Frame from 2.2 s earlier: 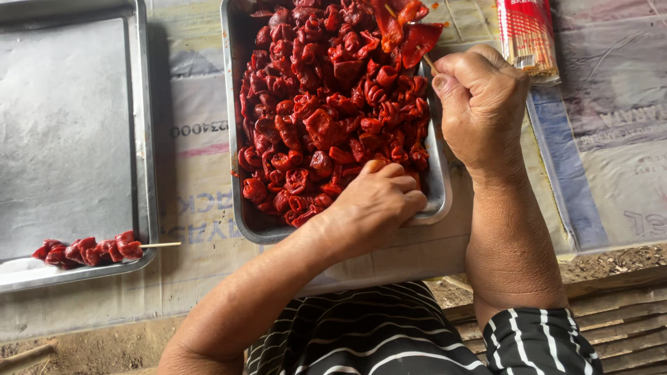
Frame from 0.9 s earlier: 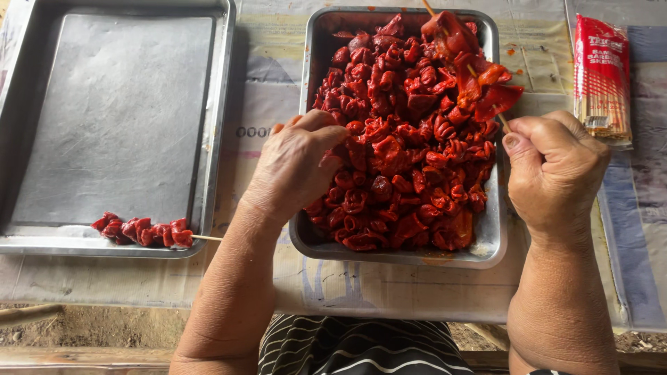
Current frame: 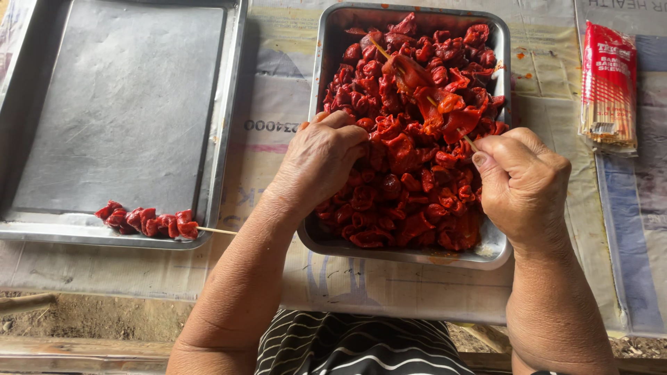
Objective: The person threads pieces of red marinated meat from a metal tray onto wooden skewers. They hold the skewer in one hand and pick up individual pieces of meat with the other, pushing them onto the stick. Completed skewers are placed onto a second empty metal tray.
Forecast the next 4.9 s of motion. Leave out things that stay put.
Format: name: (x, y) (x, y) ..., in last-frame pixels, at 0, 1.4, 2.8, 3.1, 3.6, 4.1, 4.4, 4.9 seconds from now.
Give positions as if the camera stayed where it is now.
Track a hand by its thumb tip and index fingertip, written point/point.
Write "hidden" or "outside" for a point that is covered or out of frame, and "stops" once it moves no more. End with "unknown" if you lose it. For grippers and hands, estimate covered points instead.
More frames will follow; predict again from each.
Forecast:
wooden skewer loaded with red meat: (429, 98) (381, 136) (373, 135) (375, 132) (332, 91) (160, 192) (178, 187) (184, 186)
small red meat chunk: hidden (310, 78) (320, 84) (322, 82) (247, 34) (111, 193) (129, 185) (131, 181)
left hand: (363, 150)/(367, 139) (299, 81)/(303, 56) (306, 87)/(314, 67) (310, 85)/(318, 67) (347, 79)/(334, 58) (403, 99)/(396, 73) (402, 108)/(395, 73) (394, 115)/(395, 89)
right hand: (479, 149)/(481, 149) (443, 175)/(442, 169) (427, 178)/(428, 172) (431, 174)/(429, 170) (430, 155)/(425, 146) (242, 185)/(230, 188) (256, 187)/(252, 189) (265, 196)/(253, 193)

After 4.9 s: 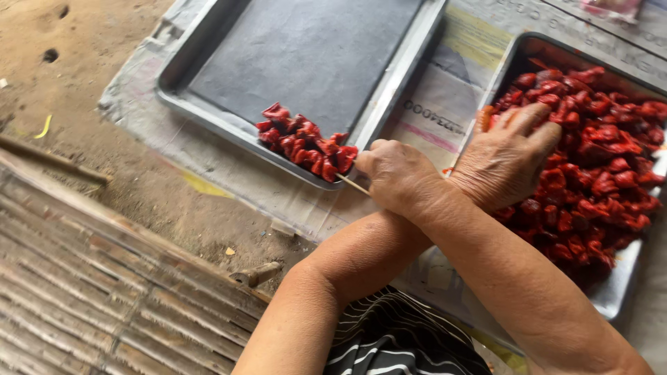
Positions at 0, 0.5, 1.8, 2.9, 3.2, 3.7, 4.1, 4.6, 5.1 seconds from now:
wooden skewer loaded with red meat: (316, 139) (298, 142) stops
left hand: (537, 154)/(554, 131) (517, 144)/(545, 129) (520, 120)/(518, 107) (483, 143)/(496, 123) (482, 142)/(496, 122) (481, 140)/(495, 122) (482, 127)/(494, 119) (502, 124)/(529, 112) (496, 165)/(534, 167)
right hand: (377, 177)/(364, 170) (552, 185)/(552, 164) outside outside outside outside outside outside outside

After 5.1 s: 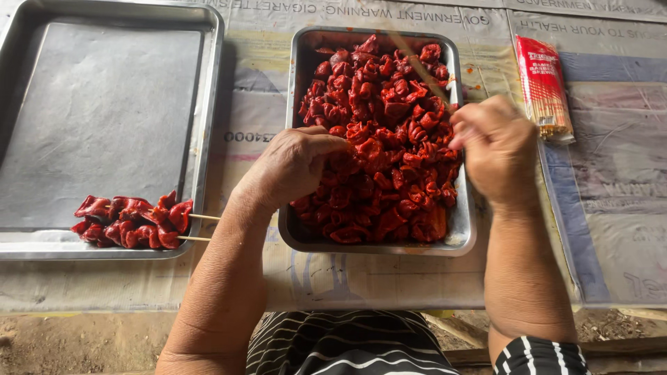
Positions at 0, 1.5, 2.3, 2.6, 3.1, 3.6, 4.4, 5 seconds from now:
thin wooden skewer: (422, 71) (395, 102) (387, 109) (378, 127) (365, 135) (363, 141) (373, 153) (359, 150)
flat folded red meat piece: hidden (327, 115) (319, 104) (305, 104) (290, 105) (299, 110) (308, 125) (309, 128)
left hand: (321, 157)/(348, 145) (322, 127)/(328, 106) (304, 114)/(311, 98) (307, 112)/(309, 94) (288, 104)/(288, 91) (290, 102)/(290, 89) (304, 114)/(305, 101) (295, 115)/(300, 117)
right hand: (466, 119)/(452, 117) (425, 153)/(426, 145) (422, 157)/(421, 149) (420, 162)/(416, 155) (412, 169)/(409, 160) (414, 171)/(408, 162) (409, 177)/(405, 173) (400, 186)/(403, 183)

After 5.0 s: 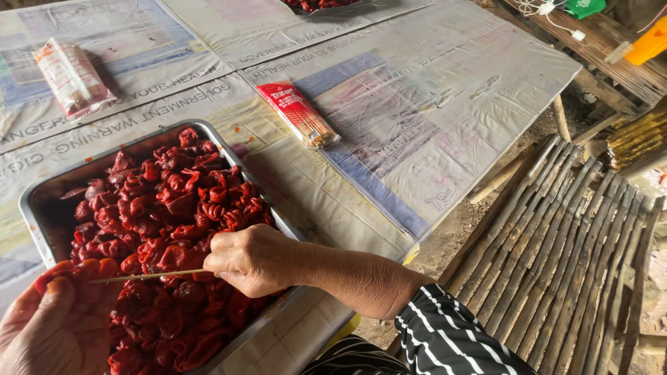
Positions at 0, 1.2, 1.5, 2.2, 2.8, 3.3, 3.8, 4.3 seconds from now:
thin wooden skewer: (152, 275) (116, 259) (122, 256) (250, 136) (245, 151) (239, 160) (233, 155) (230, 148)
flat folded red meat piece: (89, 281) (142, 254) (179, 262) (260, 147) (249, 156) (243, 164) stops
left hand: (60, 280)/(67, 278) (137, 263)/(142, 246) (162, 265)/(145, 235) (88, 302)/(99, 291) (56, 298)/(73, 289) (204, 320)/(193, 314) (194, 342)/(181, 327) (166, 305)/(163, 313)
right hand: (220, 277)/(219, 273) (204, 271)/(190, 269) (203, 262)/(195, 258) (286, 171)/(276, 165) (279, 178)/(270, 173) (271, 181)/(262, 178) (269, 180)/(263, 178) (265, 176)/(263, 174)

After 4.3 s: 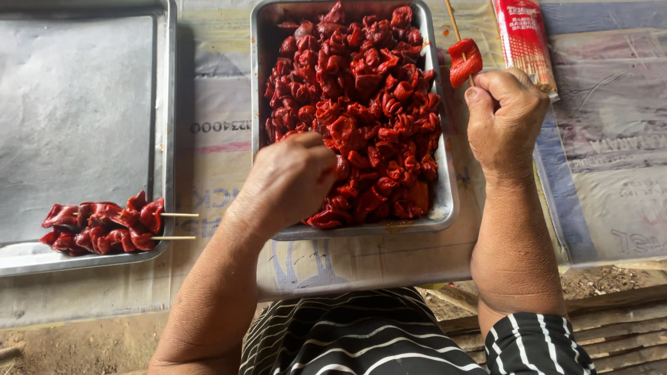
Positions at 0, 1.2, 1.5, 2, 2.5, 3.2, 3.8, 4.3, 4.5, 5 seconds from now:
thin wooden skewer: (460, 40) (440, 28) (437, 27) (392, 45) (378, 66) (335, 111) (328, 127) (333, 122) stops
flat folded red meat piece: (465, 61) (454, 70) (452, 70) (419, 88) (410, 104) (375, 138) (366, 150) (371, 146) stops
wrinkled red meat piece: hidden hidden (388, 50) (327, 110) (317, 114) (265, 82) (256, 79) (257, 79) (254, 81) (266, 82)
left hand: (332, 169)/(327, 174) (382, 57)/(385, 61) (375, 54)/(389, 45) (306, 103)/(316, 83) (303, 112)/(310, 87) (261, 87)/(266, 75) (246, 81)/(247, 61) (246, 82)/(246, 65) (242, 81)/(241, 63) (256, 83)/(262, 70)
right hand: (477, 91)/(476, 88) (464, 95)/(466, 89) (464, 96)/(466, 88) (438, 110)/(437, 107) (426, 121)/(426, 118) (397, 149)/(394, 145) (390, 158)/(384, 152) (397, 155)/(391, 152) stops

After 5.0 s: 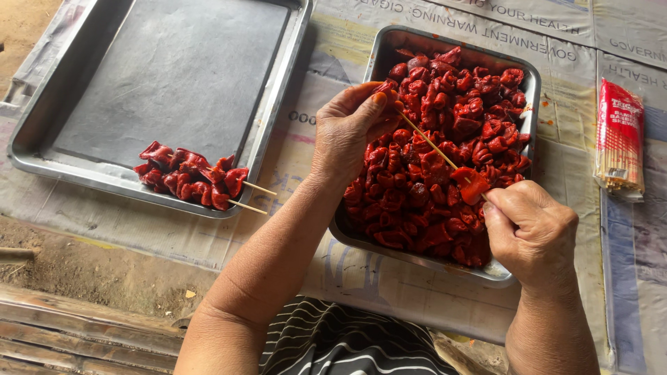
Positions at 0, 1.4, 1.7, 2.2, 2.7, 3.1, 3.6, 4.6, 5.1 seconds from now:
thin wooden skewer: (440, 152) (431, 152) (423, 135) (490, 120) (523, 119) (510, 120) (524, 117) (517, 116) (546, 112)
flat folded red meat piece: (470, 184) (454, 188) (450, 182) (511, 157) (537, 157) (523, 156) (536, 154) (532, 157) (553, 151)
wrinkled red meat piece: (387, 97) (415, 126) (431, 142) (490, 120) (521, 119) (508, 124) (522, 118) (516, 120) (544, 112)
left hand: (379, 95)/(385, 86) (410, 125)/(418, 117) (425, 141)/(432, 133) (389, 112)/(391, 95) (383, 157)/(402, 149) (384, 171)/(401, 167) (379, 168)/(402, 166) (362, 118)/(372, 117) (371, 101)/(374, 97)
right hand: (494, 201)/(489, 195) (469, 204)/(473, 199) (464, 192)/(466, 188) (529, 181)/(528, 177) (551, 185)/(552, 181) (535, 177)/(535, 173) (547, 179)/(547, 175) (544, 179)/(548, 178) (559, 179)/(560, 176)

